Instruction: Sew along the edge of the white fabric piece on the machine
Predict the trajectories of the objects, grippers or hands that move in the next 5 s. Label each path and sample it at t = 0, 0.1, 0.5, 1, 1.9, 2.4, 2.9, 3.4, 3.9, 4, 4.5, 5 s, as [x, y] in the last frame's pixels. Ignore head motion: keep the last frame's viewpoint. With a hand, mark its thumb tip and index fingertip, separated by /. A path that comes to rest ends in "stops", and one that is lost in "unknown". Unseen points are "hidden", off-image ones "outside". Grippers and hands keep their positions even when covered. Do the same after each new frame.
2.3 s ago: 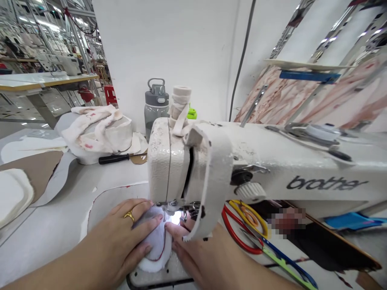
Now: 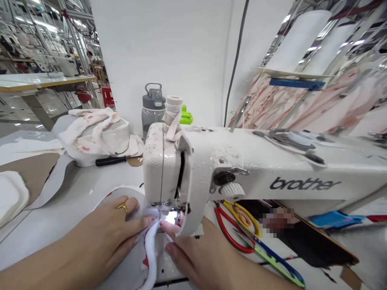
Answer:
grey fabric piece with white trim: [124, 238] [125, 240] [128, 244] [134, 248] [136, 247] [137, 243] [136, 236] [135, 232] [137, 227] [137, 226] [137, 220] [133, 212]
right hand: [169, 244]/[163, 227] [167, 248]/[160, 229] [166, 252]/[165, 238] [167, 271]/[169, 261] [176, 246]/[181, 254] [175, 232]/[177, 236] [174, 242]/[175, 240] [179, 235]/[178, 239] [178, 236]/[177, 240] [178, 236]/[178, 241] [176, 241]/[174, 243] [173, 246]/[176, 245]

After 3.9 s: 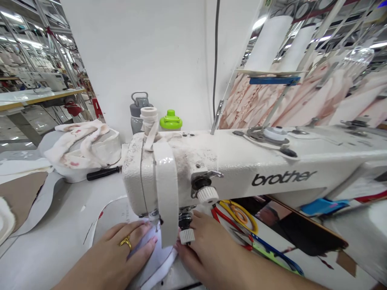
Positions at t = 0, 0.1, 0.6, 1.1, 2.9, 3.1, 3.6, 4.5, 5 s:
grey fabric piece with white trim: [132, 240] [132, 239] [131, 233] [127, 225] [122, 218] [119, 225] [110, 241] [110, 256] [115, 250]
left hand: [121, 276]/[154, 243] [121, 275]/[153, 242] [118, 273]/[151, 242] [112, 261]/[150, 245] unknown
right hand: [175, 244]/[175, 248] [175, 244]/[176, 250] [174, 250]/[172, 252] [171, 256]/[175, 254] [171, 248]/[177, 253] [166, 255]/[176, 259] [170, 250]/[177, 257] [170, 254]/[175, 260] [170, 253]/[165, 248]

